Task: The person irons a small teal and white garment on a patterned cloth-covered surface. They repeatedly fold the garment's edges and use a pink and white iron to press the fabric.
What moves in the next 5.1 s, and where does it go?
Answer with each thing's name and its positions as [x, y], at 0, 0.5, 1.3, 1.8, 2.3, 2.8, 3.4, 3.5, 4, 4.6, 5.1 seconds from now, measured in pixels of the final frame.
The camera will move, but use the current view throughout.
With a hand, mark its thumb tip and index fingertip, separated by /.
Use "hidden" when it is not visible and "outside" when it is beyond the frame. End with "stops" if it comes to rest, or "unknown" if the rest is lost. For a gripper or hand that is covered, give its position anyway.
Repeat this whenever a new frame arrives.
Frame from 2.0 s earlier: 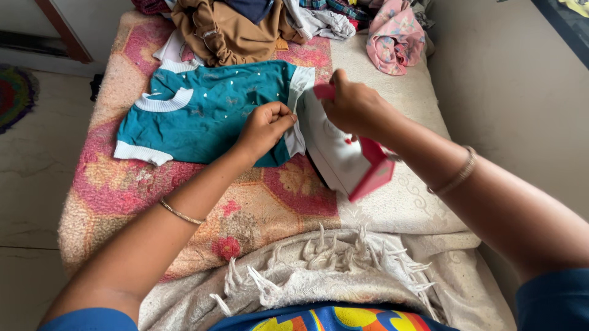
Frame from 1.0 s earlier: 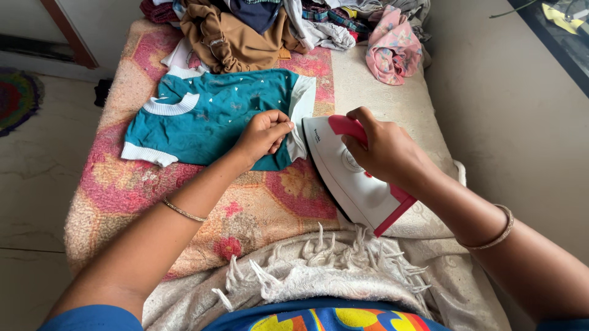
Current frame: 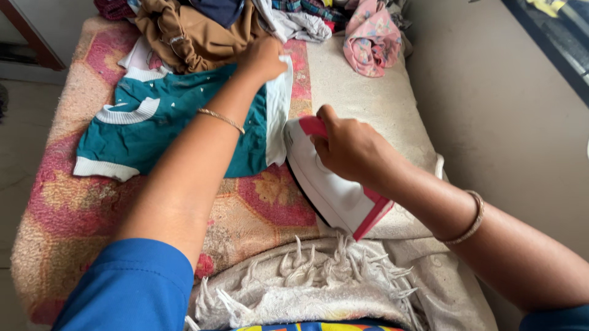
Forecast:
pink and white iron: [333, 179] [334, 166] [317, 119] [309, 130] [299, 120] [298, 107] [306, 102] [311, 104] [347, 106] [398, 30] [407, 75]
left hand: [284, 67]/[280, 55] [285, 51]/[273, 62] [274, 88]/[272, 78] [250, 157]/[255, 152] [249, 166]/[252, 157] [250, 168]/[252, 158] [249, 168]/[250, 158] [249, 168]/[250, 157] [249, 168]/[250, 158] [249, 169]/[250, 158] [261, 167]/[254, 155]
right hand: [315, 137]/[325, 122] [312, 119]/[323, 107] [308, 69]/[322, 49] [306, 80]/[318, 71] [298, 67]/[300, 59] [302, 57]/[306, 44] [306, 49]/[309, 37] [304, 56]/[308, 45] [344, 67]/[344, 48] [418, 12]/outside [398, 104]/[424, 89]

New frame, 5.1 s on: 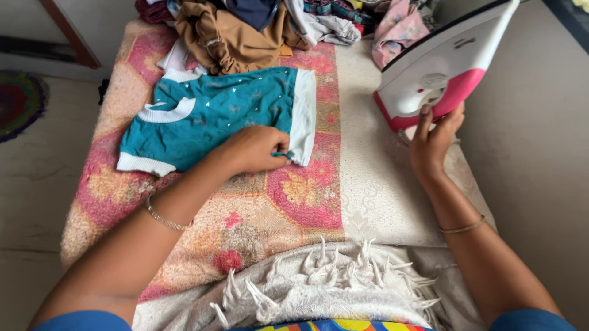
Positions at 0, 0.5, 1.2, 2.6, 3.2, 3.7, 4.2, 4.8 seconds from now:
small teal shirt with white trim: [221, 116] [224, 117] [224, 117] [175, 108] [258, 127] [293, 92] outside [263, 83]
left hand: [287, 164]/[280, 152] [292, 157]/[280, 151] [295, 162]/[281, 152] [117, 35]/[120, 29] [256, 114]/[231, 56] outside/[183, 7] outside [280, 151]/[288, 129]
right hand: [426, 104]/[454, 88] [421, 107]/[448, 91] [312, 176]/[309, 154] [272, 138]/[273, 132] [289, 113]/[292, 103] [403, 9]/outside outside [345, 104]/[342, 96]

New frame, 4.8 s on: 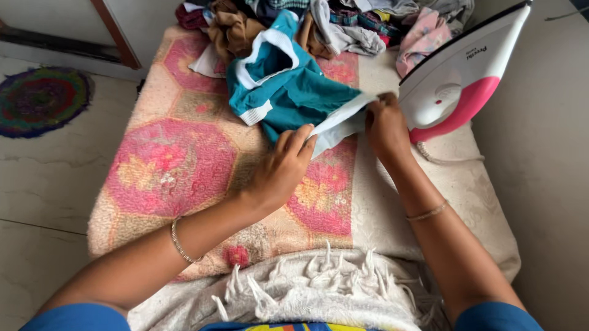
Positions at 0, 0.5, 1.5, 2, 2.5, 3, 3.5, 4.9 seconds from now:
pink and white iron: [456, 81] [456, 81] [454, 117] [386, 186] [403, 197] [381, 190] [386, 183] [387, 195]
small teal shirt with white trim: [290, 90] [298, 100] [297, 100] [299, 101] [297, 102] stops
left hand: [301, 157]/[311, 136] [301, 166]/[318, 140] [301, 171]/[315, 139] [309, 165]/[319, 140] [306, 166]/[317, 141] [310, 173]/[322, 144] [307, 172]/[309, 167] [304, 167]/[299, 173]
right hand: [371, 114]/[368, 106] [345, 164]/[342, 154] [459, 123]/[467, 118] [349, 173]/[373, 164] [384, 178]/[409, 177] [345, 174]/[371, 166] [352, 153]/[381, 151] [358, 154]/[386, 161]

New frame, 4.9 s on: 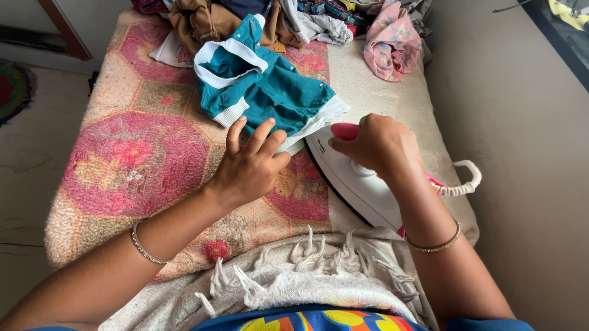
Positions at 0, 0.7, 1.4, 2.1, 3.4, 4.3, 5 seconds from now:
pink and white iron: [366, 179] [360, 186] [367, 175] [366, 166] [371, 178] [417, 58] [421, 74]
left hand: [280, 156]/[275, 162] [287, 159]/[276, 152] [275, 152]/[275, 150] [265, 147]/[277, 135] [280, 151]/[277, 125] [269, 146]/[271, 136] [260, 138]/[274, 132]
right hand: [333, 141]/[360, 146] [324, 157]/[354, 158] [328, 153]/[360, 148] [329, 137]/[358, 133] [337, 151]/[367, 146] [437, 54]/[433, 63] [355, 138]/[361, 125]

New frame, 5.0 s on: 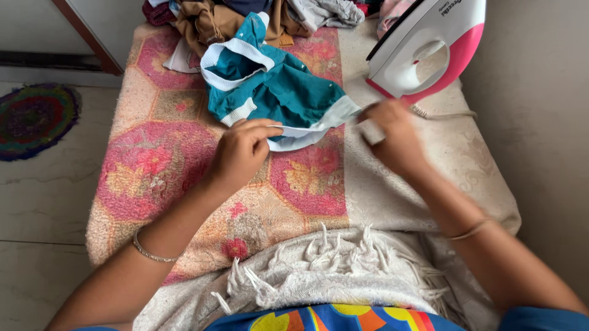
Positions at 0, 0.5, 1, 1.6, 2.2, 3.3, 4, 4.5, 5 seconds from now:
pink and white iron: [428, 48] [428, 48] [428, 48] [428, 48] [433, 87] [383, 168] [404, 177] [366, 176] [346, 177]
small teal shirt with white trim: [274, 90] [272, 94] [273, 109] [275, 105] [268, 99] [271, 100] [262, 100] [264, 96] [254, 93]
left hand: [264, 139]/[277, 131] [248, 142]/[264, 114] [313, 190]/[317, 183] [308, 172]/[315, 164] [299, 146]/[323, 118] [290, 138]/[286, 136] [288, 133]/[286, 131] [285, 134]/[288, 131] [273, 126]/[288, 122]
right hand: [363, 129]/[366, 114] [330, 151]/[326, 139] [336, 169]/[319, 156] [452, 69]/[472, 50] [433, 93]/[451, 66] [349, 167]/[360, 136] [372, 163]/[395, 137] [337, 170]/[353, 139] [313, 175]/[326, 143]

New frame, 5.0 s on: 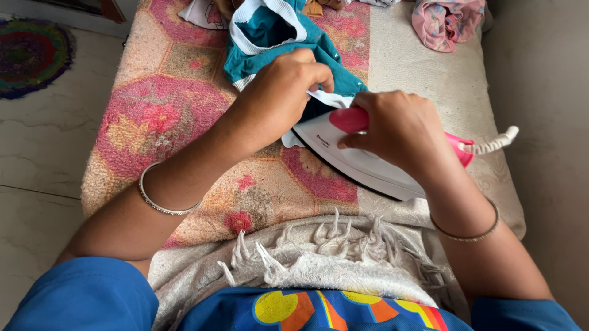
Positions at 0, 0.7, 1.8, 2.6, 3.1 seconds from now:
pink and white iron: [377, 154] [401, 164] [428, 173] [465, 6] [463, 23]
small teal shirt with white trim: [294, 48] [300, 64] [299, 65] [302, 60] [304, 62]
left hand: [308, 88]/[326, 86] [300, 77]/[319, 81] [296, 91]/[318, 91] [312, 105]/[310, 103] [306, 113]/[308, 110]
right hand: [340, 149]/[358, 118] [363, 149]/[383, 119] [395, 153]/[422, 126] outside [462, 37]/[492, 29]

